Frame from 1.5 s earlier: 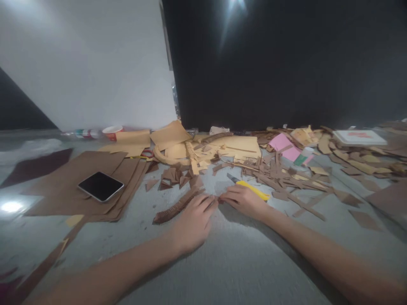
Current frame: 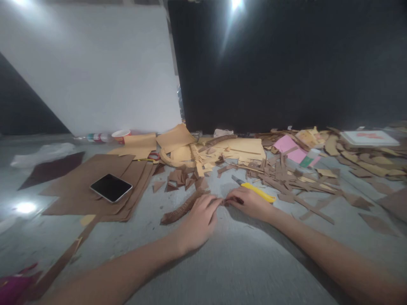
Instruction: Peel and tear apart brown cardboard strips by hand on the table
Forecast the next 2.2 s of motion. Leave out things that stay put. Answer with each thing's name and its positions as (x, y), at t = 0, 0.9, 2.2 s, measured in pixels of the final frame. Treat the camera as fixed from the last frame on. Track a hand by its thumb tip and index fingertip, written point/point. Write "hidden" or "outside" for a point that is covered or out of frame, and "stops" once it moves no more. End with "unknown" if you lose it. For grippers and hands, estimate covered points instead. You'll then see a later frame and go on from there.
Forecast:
left hand: (214, 211)/(226, 200) (215, 207)/(217, 205) (218, 208)/(221, 208)
right hand: (228, 201)/(227, 203) (225, 206)/(224, 207) (225, 208)/(223, 210)

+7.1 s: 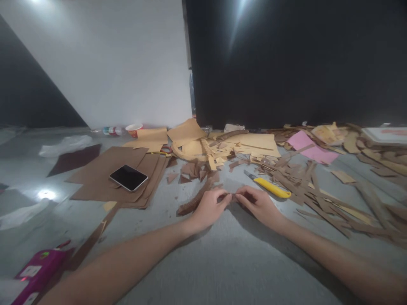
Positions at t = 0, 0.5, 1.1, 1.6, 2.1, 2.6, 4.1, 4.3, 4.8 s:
right hand: (237, 195)/(237, 200) (234, 199)/(238, 206) (236, 194)/(240, 204) (238, 193)/(239, 201) (239, 195)/(239, 201) (240, 203)/(237, 205) (237, 191)/(239, 193) (243, 192)/(248, 203) (239, 202)/(250, 215)

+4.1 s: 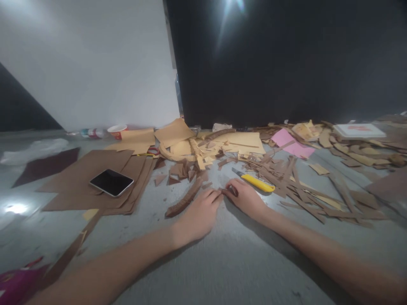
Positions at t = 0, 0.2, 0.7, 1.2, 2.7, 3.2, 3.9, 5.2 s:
left hand: (217, 209)/(224, 200) (218, 209)/(224, 201) (217, 209)/(225, 199) (213, 212)/(225, 200) (217, 208)/(226, 200) (215, 208)/(226, 199) (216, 209)/(226, 200) (220, 194)/(217, 207)
right hand: (226, 189)/(227, 191) (231, 190)/(236, 200) (228, 200)/(238, 211) (229, 187)/(227, 194) (226, 193)/(225, 193) (226, 193)/(225, 193) (227, 194)/(228, 199) (224, 199)/(225, 193)

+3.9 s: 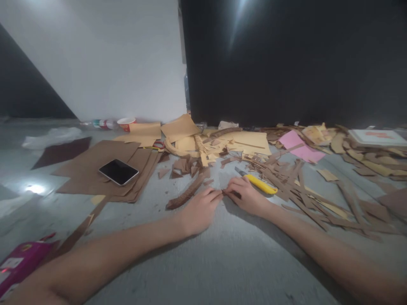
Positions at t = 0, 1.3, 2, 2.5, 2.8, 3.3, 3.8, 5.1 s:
left hand: (215, 206)/(226, 198) (220, 192)/(216, 204) (215, 197)/(222, 188) (217, 204)/(225, 195) (218, 205)/(224, 197) (219, 208)/(224, 202) (219, 205)/(224, 198) (217, 208)/(225, 198)

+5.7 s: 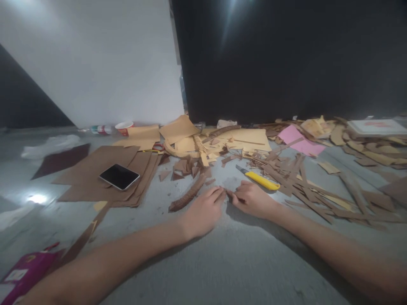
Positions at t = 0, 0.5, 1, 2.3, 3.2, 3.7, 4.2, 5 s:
left hand: (221, 206)/(229, 197) (215, 205)/(225, 190) (218, 207)/(232, 196) (220, 205)/(228, 197) (220, 206)/(230, 197) (222, 205)/(232, 198) (221, 188)/(224, 192) (227, 192)/(224, 209)
right hand: (230, 194)/(238, 206) (231, 198)/(241, 210) (235, 178)/(232, 185) (234, 196)/(234, 201) (232, 196)/(231, 200) (230, 193)/(229, 194) (234, 189)/(229, 189) (229, 200)/(222, 196)

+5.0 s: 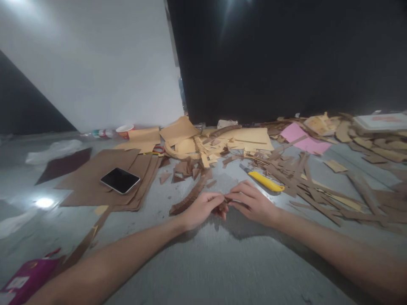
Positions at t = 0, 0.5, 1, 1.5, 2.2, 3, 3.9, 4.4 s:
left hand: (228, 195)/(226, 212) (229, 198)/(226, 213) (230, 199)/(227, 213) (230, 199)/(227, 212) (231, 199)/(228, 212) (228, 202)/(225, 217) (223, 192)/(218, 208) (224, 192)/(221, 196)
right hand: (231, 203)/(224, 199) (232, 204)/(223, 199) (234, 205)/(223, 201) (234, 203)/(224, 200) (232, 202)/(225, 201) (228, 193)/(234, 209) (227, 197)/(234, 206) (227, 197)/(231, 199)

